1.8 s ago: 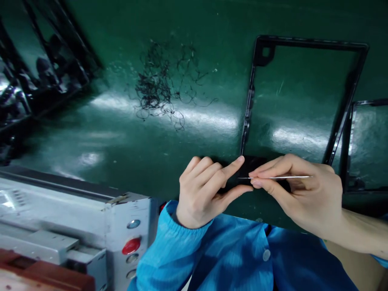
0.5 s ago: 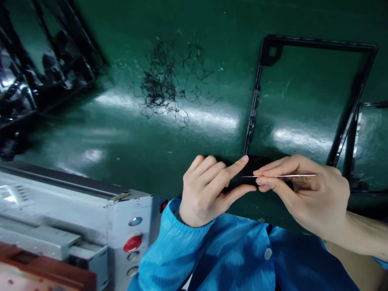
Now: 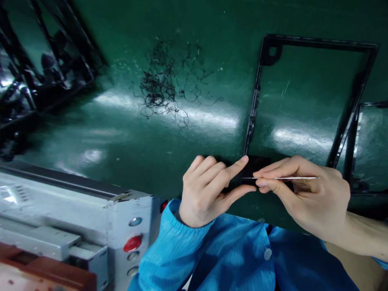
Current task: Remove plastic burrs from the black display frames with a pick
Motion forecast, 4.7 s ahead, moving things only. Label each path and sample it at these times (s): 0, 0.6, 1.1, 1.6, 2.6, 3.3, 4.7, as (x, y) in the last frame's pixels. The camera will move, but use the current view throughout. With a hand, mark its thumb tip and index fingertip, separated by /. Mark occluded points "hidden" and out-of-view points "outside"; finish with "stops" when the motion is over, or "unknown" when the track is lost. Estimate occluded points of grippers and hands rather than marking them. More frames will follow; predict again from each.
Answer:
thin metal pick with pink handle: (281, 178) (281, 179) (282, 182) stops
left hand: (255, 184)/(246, 157) (251, 180)/(248, 157) (249, 176)/(247, 157) stops

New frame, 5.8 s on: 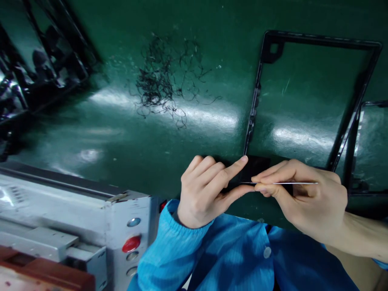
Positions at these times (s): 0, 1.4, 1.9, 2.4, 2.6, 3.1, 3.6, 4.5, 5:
thin metal pick with pink handle: (281, 183) (280, 184) (281, 186) (282, 190) (283, 193) (283, 196) stops
right hand: (258, 177)/(261, 189) (257, 178)/(261, 188) (259, 180)/(260, 190) (259, 185)/(261, 191) (259, 188)/(261, 193) (259, 194)/(260, 194) (258, 193)/(261, 199) stops

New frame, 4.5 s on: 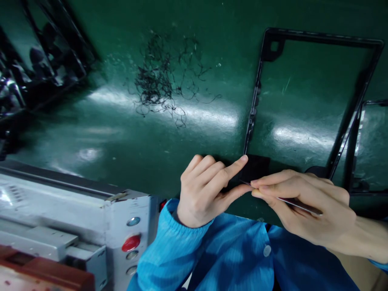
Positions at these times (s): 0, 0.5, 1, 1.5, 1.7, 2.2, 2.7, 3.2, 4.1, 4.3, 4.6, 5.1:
thin metal pick with pink handle: (282, 199) (282, 198) (282, 197) (282, 198) (279, 212) (272, 200) (272, 203) (271, 202) stops
right hand: (259, 193)/(261, 197) (257, 193)/(261, 199) (259, 193)/(260, 196) (264, 190)/(260, 199) (272, 204)/(256, 207) (283, 207)/(265, 215) (277, 202)/(267, 222) (270, 204)/(266, 220) (270, 200)/(260, 207) (279, 198)/(263, 213) (277, 199)/(261, 209) (282, 209)/(262, 213)

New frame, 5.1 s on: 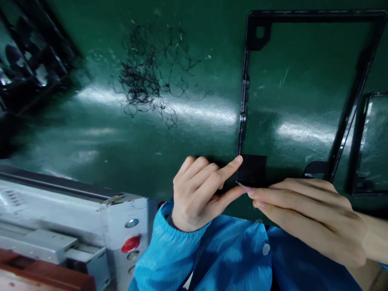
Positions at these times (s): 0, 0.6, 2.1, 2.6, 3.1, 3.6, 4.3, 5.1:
black plastic display frame: (301, 99) (300, 99) (298, 115) (296, 123) (296, 130) (290, 155) (285, 156) (283, 153)
thin metal pick with pink handle: (268, 203) (268, 203) (291, 206) (292, 204) (294, 201) (296, 198) (228, 160) (227, 161)
left hand: (240, 176)/(241, 158) (240, 176)/(243, 159) (249, 184)/(241, 157) (246, 183)/(243, 158) (236, 170)/(218, 159) (222, 170)/(208, 153) (219, 173)/(203, 176) (217, 172)/(201, 169)
right hand: (279, 214)/(259, 217) (282, 213)/(260, 214) (278, 198)/(272, 205) unknown

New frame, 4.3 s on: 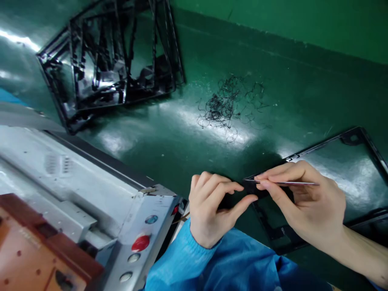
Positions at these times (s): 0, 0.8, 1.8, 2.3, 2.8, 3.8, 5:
thin metal pick with pink handle: (282, 183) (280, 183) (280, 183) (279, 184) (279, 184) (293, 179) (287, 175)
left hand: (254, 191)/(242, 191) (253, 190)/(242, 184) (254, 191)/(240, 194) (254, 191)/(242, 193) (254, 191)/(242, 192) (254, 194)/(241, 194) (235, 187)/(245, 193)
right hand: (265, 183)/(268, 185) (264, 183)/(265, 186) (265, 182)/(265, 187) (264, 181)/(266, 188) (265, 180)/(267, 190) (276, 181)/(279, 185) (270, 176)/(273, 179)

